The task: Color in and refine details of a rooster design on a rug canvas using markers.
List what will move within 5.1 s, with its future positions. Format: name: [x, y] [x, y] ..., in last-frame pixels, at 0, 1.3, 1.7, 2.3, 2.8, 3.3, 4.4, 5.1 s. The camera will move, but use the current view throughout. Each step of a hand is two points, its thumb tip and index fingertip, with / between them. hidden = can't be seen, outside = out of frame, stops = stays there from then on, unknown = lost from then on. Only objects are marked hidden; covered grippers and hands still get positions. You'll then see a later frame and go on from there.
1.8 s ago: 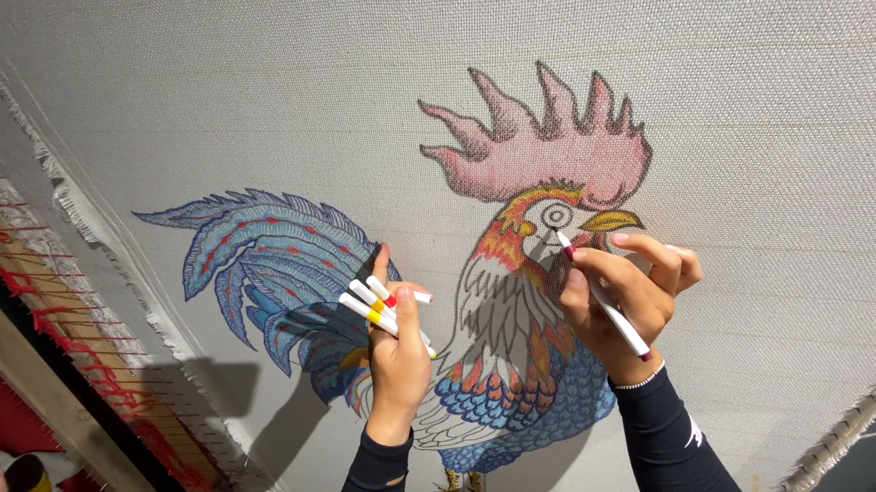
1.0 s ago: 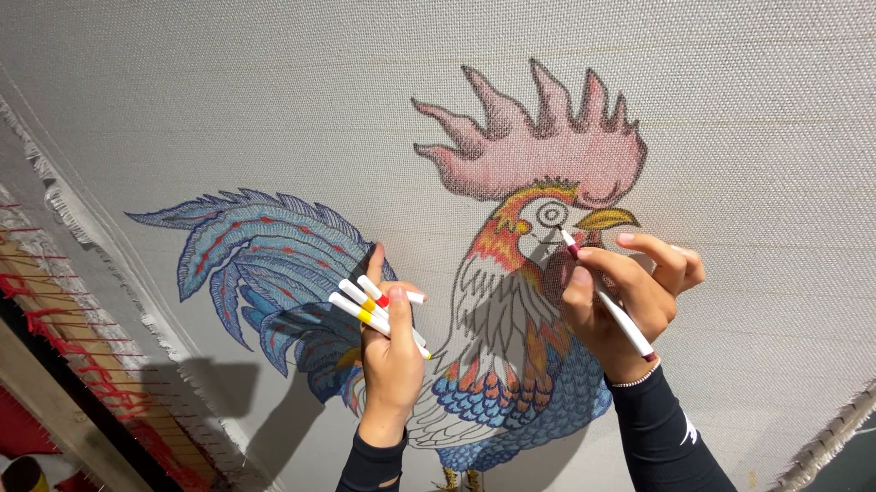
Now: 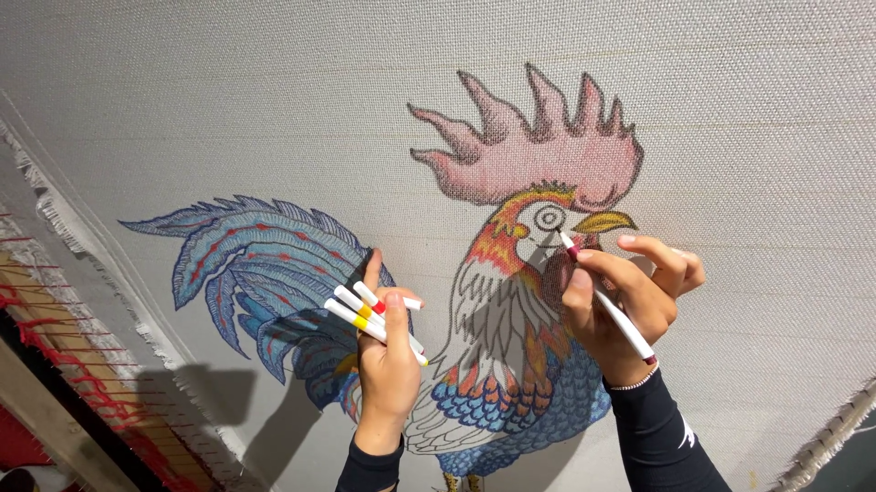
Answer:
white marker with maroon band: [606, 297] [601, 298] [595, 297] [588, 293] [588, 295] [588, 293] [587, 295] [583, 287]
right hand: [582, 267]/[586, 257] [577, 269]/[579, 258] [565, 270]/[569, 260] [558, 267]/[562, 259] [557, 267]/[560, 257] [555, 264]/[561, 254] [558, 267]/[559, 258] [551, 262]/[557, 252]

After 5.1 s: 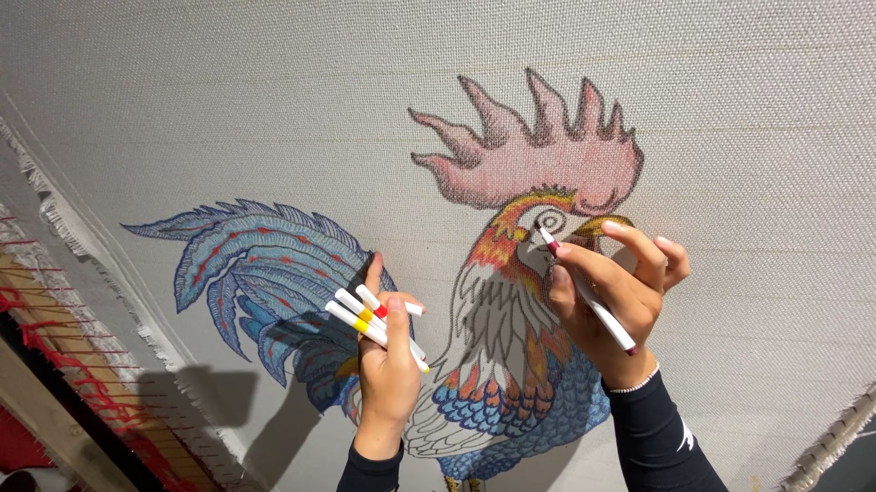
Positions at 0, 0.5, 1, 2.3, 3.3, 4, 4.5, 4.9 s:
white marker with maroon band: [586, 288] [587, 286] [588, 284] [594, 299] [601, 302] [606, 300] stops
left hand: [397, 303]/[420, 310] [395, 302]/[419, 310] [395, 302]/[409, 290] [395, 303]/[419, 313] [393, 303]/[404, 289] [391, 303]/[417, 316] [390, 305]/[416, 316] [389, 305]/[411, 310]
right hand: [554, 263]/[560, 253] [555, 261]/[561, 249] [558, 260]/[564, 250] [565, 272]/[566, 264] [572, 276]/[574, 267] [579, 275]/[582, 264] stops

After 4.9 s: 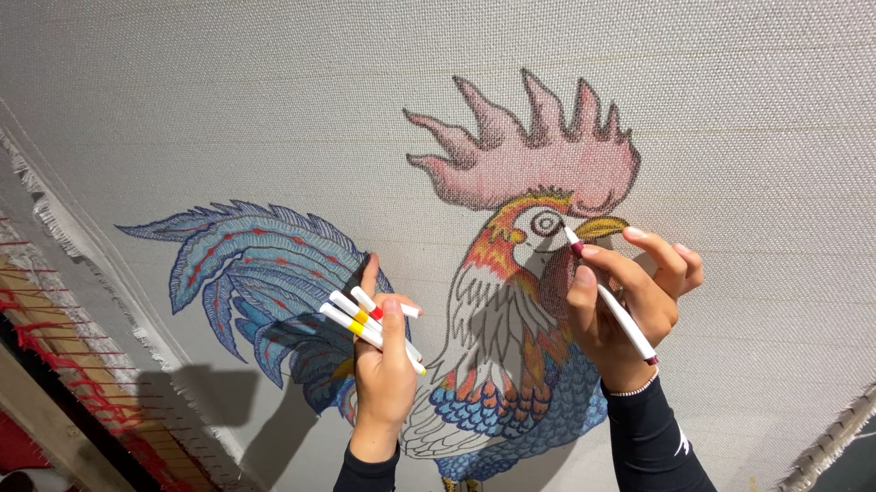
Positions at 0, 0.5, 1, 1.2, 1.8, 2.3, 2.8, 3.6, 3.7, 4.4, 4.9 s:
white marker with maroon band: [609, 294] [608, 298] [607, 299] [608, 302] [603, 301] [600, 302] [592, 295] stops
right hand: [584, 270]/[588, 256] [583, 274]/[587, 259] [581, 271]/[587, 257] [582, 274]/[584, 260] [577, 276]/[577, 264] [572, 277]/[573, 266] [560, 269]/[565, 261] [560, 260]/[568, 250] stops

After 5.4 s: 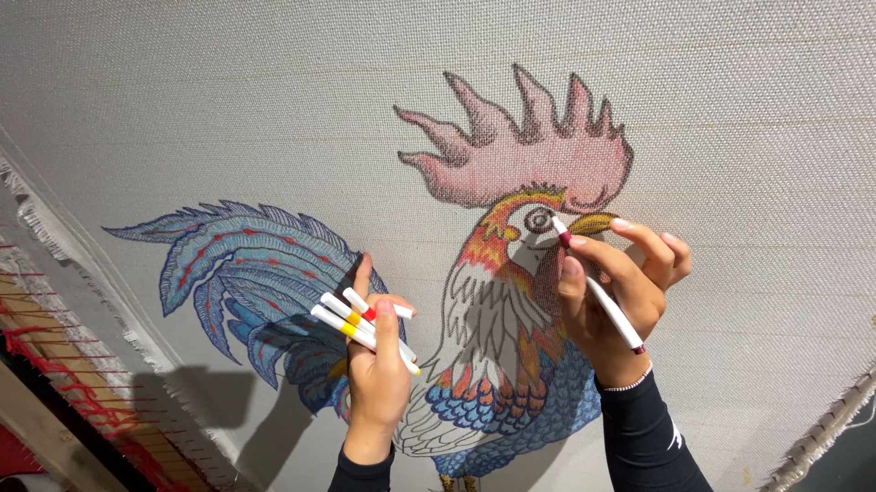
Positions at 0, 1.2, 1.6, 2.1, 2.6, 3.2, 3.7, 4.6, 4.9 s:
white marker with maroon band: [597, 284] [585, 280] [596, 311] [544, 314] [501, 349] [495, 368] [492, 374] [481, 405] [458, 419]
bunch of white markers with yellow and red bands: [359, 324] [357, 323] [347, 330] [318, 389] [272, 486] outside outside [270, 472] [290, 467]
left hand: [382, 304]/[408, 308] [381, 303]/[404, 303] [372, 304]/[376, 281] [343, 359]/[352, 320] [292, 449]/[316, 401] [290, 463]/[324, 422] [278, 473]/[315, 426] [291, 444]/[327, 401] [318, 438]/[350, 410]
right hand: [566, 258]/[574, 246] [556, 255]/[566, 243] [569, 286]/[572, 272] [526, 300]/[519, 293] [482, 344]/[470, 336] [478, 360]/[465, 354] [474, 367]/[458, 361] [459, 400]/[450, 382] [433, 423]/[426, 405]

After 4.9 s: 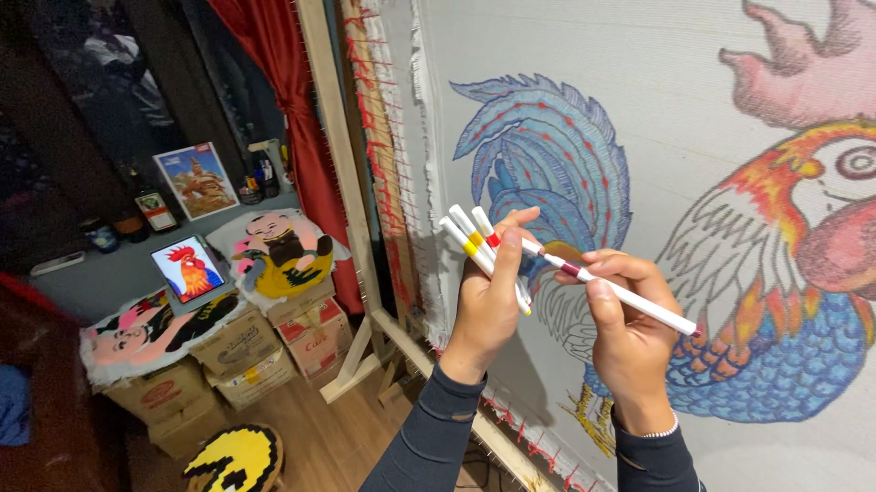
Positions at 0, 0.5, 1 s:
white marker with maroon band: [620, 294] [608, 287] [582, 290]
bunch of white markers with yellow and red bands: [482, 249] [493, 262] [479, 267]
left hand: [511, 236]/[535, 241] [520, 244]/[551, 250] [504, 246]/[535, 253]
right hand: [597, 283]/[598, 270] [582, 280]/[588, 278] [566, 282]/[563, 281]

